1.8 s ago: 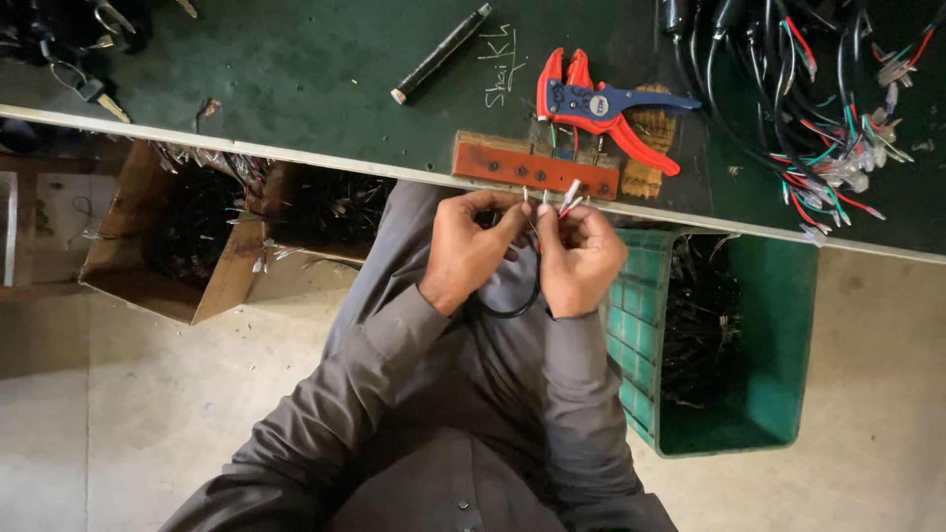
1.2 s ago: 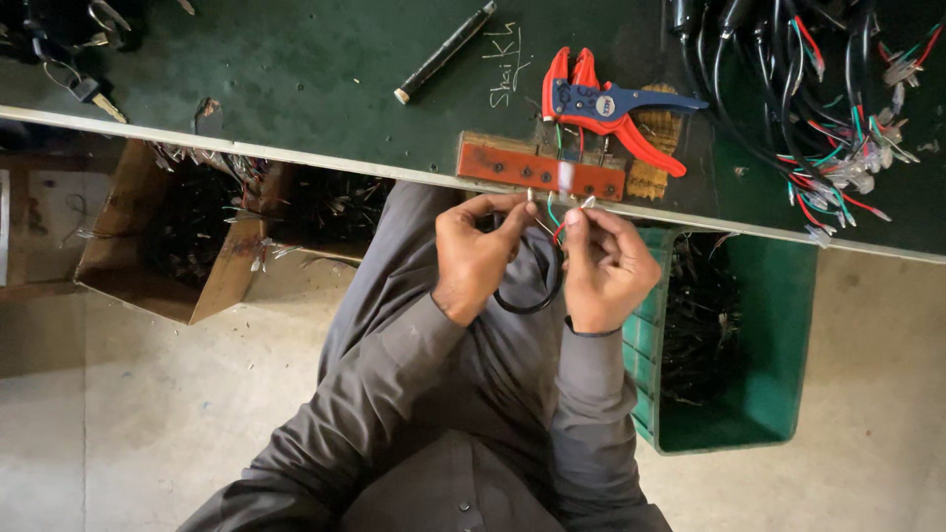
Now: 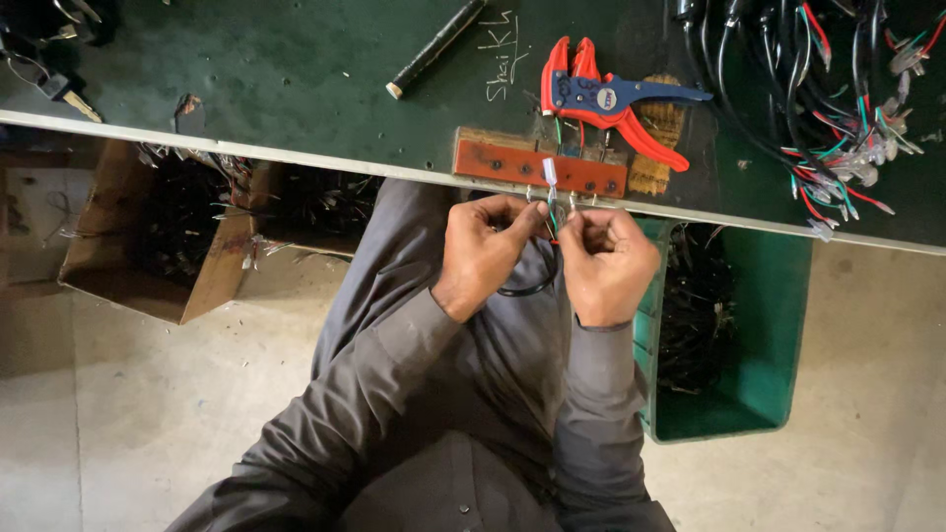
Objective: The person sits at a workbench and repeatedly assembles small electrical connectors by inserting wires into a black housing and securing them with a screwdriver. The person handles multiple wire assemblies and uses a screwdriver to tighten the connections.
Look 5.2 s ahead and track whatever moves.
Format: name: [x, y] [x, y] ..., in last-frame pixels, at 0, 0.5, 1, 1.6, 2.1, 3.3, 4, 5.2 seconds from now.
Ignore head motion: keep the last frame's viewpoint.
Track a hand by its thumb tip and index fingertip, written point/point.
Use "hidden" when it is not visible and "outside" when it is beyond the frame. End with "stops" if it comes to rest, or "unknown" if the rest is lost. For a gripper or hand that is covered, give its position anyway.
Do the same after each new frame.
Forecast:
right hand: [570, 217]/[576, 219] [571, 211]/[574, 216] [595, 188]/[598, 186] [596, 190]/[606, 190] [590, 221]/[593, 223] [568, 226]/[565, 215] [573, 226]/[574, 213] [555, 218]/[544, 211]

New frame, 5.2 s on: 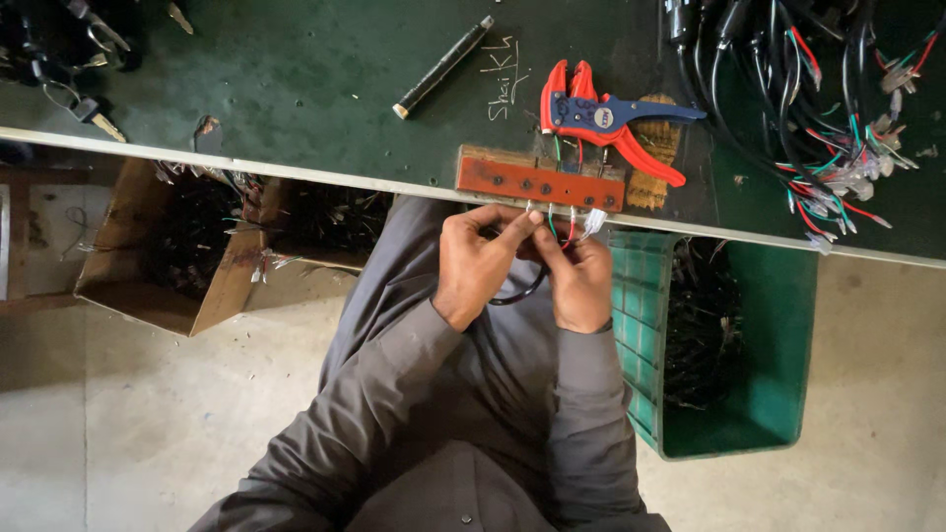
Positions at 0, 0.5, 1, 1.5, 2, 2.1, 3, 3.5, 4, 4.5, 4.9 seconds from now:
black ignition switch with wired cable: [529, 257] [527, 273] [537, 312] [545, 341] [568, 319] [564, 318] [558, 319] [548, 316] [541, 330] [539, 329] [547, 320]
black-headed keys on a ring: hidden [524, 296] [577, 313] [589, 344] [607, 320] [603, 330] [609, 316] [600, 305] [595, 338] [593, 339] [596, 328]
left hand: [532, 216]/[532, 223] [540, 311]/[530, 245] [558, 349]/[579, 283] [555, 374]/[570, 330] [564, 350]/[581, 313] [564, 348]/[575, 315] [570, 353]/[586, 306] [566, 353]/[577, 298] [568, 376]/[580, 320] [563, 371]/[573, 317] [554, 351]/[575, 304]
right hand: [540, 230]/[530, 224] [544, 223]/[540, 225] [556, 232]/[546, 227] [582, 223]/[574, 220] [592, 336]/[596, 323] [591, 335]/[596, 316] [643, 312]/[630, 301] [615, 262]/[616, 251] [548, 210]/[540, 211] [551, 225]/[541, 222] [591, 347]/[603, 317]

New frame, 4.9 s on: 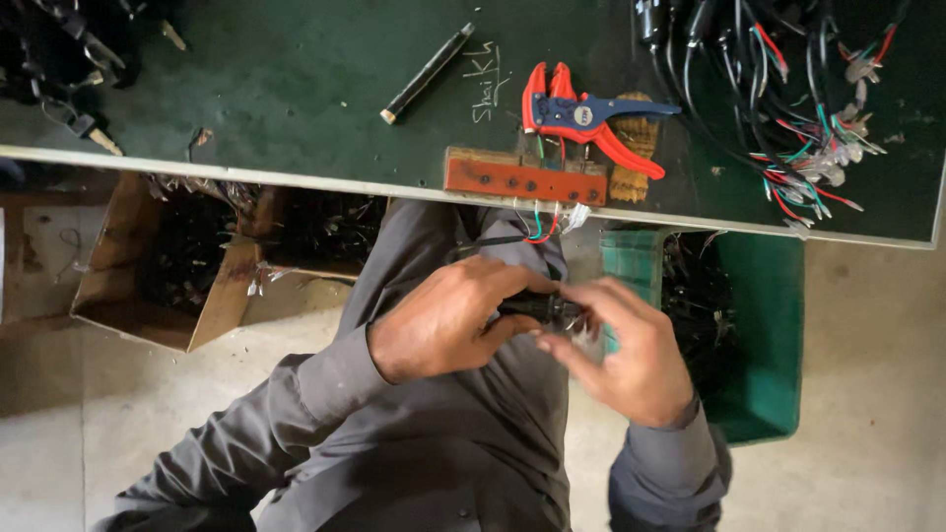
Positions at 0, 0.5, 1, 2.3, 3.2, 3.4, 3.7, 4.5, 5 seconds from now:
black ignition switch with wired cable: [520, 306] [510, 295] [518, 298] [501, 303] [505, 311] [506, 322] [514, 320] [512, 355] [135, 301]
black-headed keys on a ring: [571, 315] [640, 307] [587, 325] [619, 396] [579, 356] [563, 376] [586, 362] [567, 369] hidden
left hand: [528, 336]/[546, 290] [513, 319]/[539, 277] [518, 325]/[545, 283] [530, 309]/[519, 302] [535, 322]/[536, 291] [528, 341]/[518, 316] [543, 334]/[527, 314] [502, 369]/[500, 346] [169, 302]/[140, 266]
right hand: [566, 333]/[577, 304] [621, 305]/[638, 287] [560, 314]/[575, 303] [595, 376]/[605, 368] [536, 336]/[548, 345] [536, 350]/[553, 348] [543, 346]/[555, 357] [546, 360]/[550, 355] [500, 349]/[502, 353]

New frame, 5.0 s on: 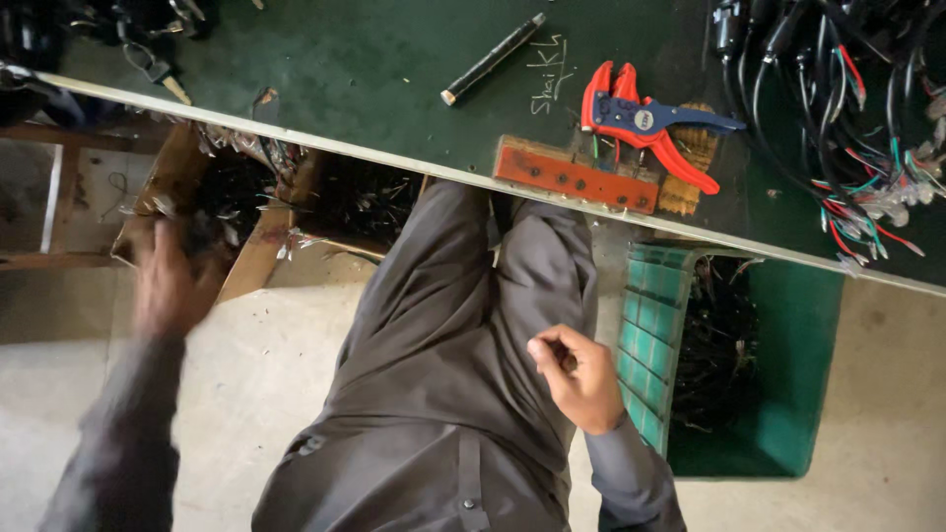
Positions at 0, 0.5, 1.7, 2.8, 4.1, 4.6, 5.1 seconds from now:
black-headed keys on a ring: hidden hidden [509, 271] [529, 283] [514, 287] [518, 268] [518, 253]
left hand: [229, 250]/[209, 211] [259, 126]/[274, 97] [551, 286]/[550, 251] [575, 308]/[586, 277] [559, 304]/[562, 290] [561, 283]/[563, 280] [564, 262]/[565, 261]
right hand: [538, 345]/[539, 349] [539, 346]/[544, 350] [597, 325]/[567, 315] [593, 319]/[591, 304] [569, 319]/[564, 314] [565, 293]/[564, 291] [572, 275]/[567, 273]

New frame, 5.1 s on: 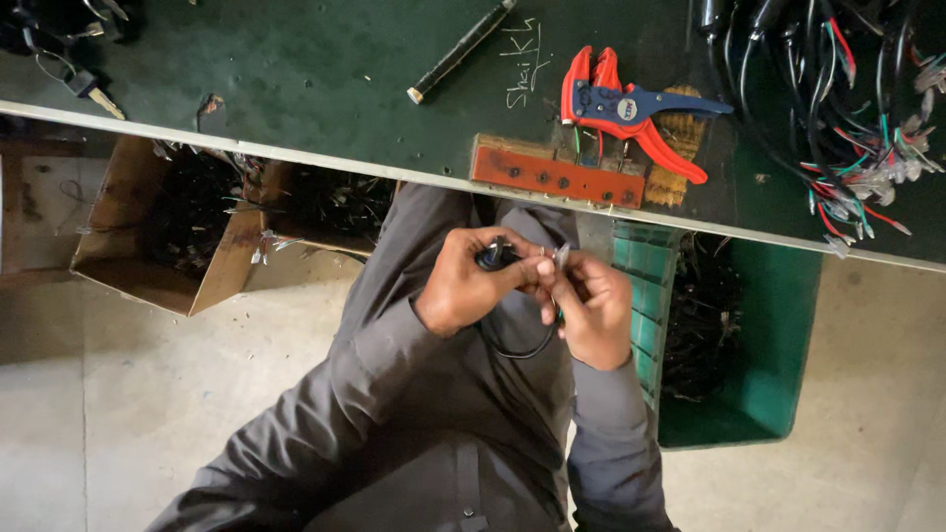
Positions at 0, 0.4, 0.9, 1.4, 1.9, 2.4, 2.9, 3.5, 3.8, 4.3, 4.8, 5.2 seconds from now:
black ignition switch with wired cable: [497, 262] [499, 231] [505, 225] [512, 232] [512, 232] [512, 230] [510, 230] [513, 227] stops
black-headed keys on a ring: [495, 251] [495, 222] [499, 215] [508, 225] [507, 224] [508, 222] [504, 222] [509, 218] stops
left hand: [545, 259]/[546, 256] [543, 226]/[544, 223] [545, 209]/[547, 216] [555, 221]/[554, 236] [555, 219]/[554, 237] [554, 219]/[553, 233] [552, 218]/[551, 229] [557, 215]/[553, 231] stops
right hand: [555, 268]/[549, 265] [564, 224]/[571, 229] [591, 227]/[600, 218] [589, 238]/[597, 234] [587, 234]/[595, 239] [580, 220]/[588, 220] [595, 220]/[586, 235] [595, 221]/[569, 236] [596, 222]/[577, 231] [585, 228]/[589, 228] [583, 235]/[584, 229] [580, 235]/[580, 227]

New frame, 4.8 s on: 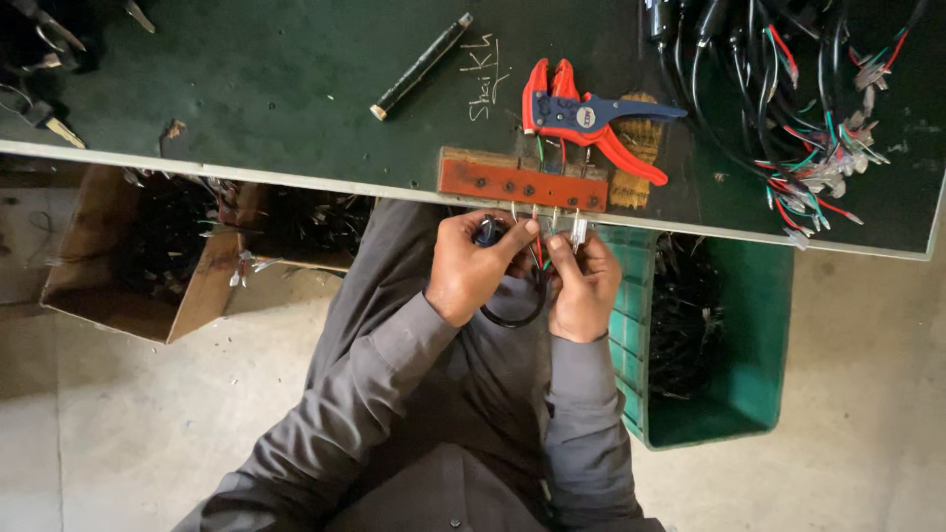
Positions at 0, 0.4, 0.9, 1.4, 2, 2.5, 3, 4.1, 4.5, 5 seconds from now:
black ignition switch with wired cable: [491, 236] [492, 233] [492, 233] [490, 233] [497, 224] [578, 432] [561, 341] [538, 331] [546, 331] [541, 341]
black-headed keys on a ring: [486, 229] [488, 226] [488, 226] [486, 226] [491, 218] [607, 451] [591, 341] [769, 347] [622, 345] [596, 352]
left hand: [533, 222]/[530, 236] [532, 221]/[530, 237] [533, 221]/[531, 236] [532, 220]/[530, 233] [536, 212]/[531, 222] [569, 438]/[621, 403] [558, 376]/[583, 329] [557, 368]/[574, 326] [556, 359]/[579, 319] [555, 376]/[577, 333]
right hand: [557, 239]/[558, 233] [554, 239]/[554, 232] [557, 230]/[554, 229] [560, 233]/[558, 237] [540, 231]/[533, 231] [554, 225]/[545, 229] [580, 361]/[581, 349] [764, 361]/[732, 337] [628, 343]/[640, 336] [635, 291]/[604, 278]

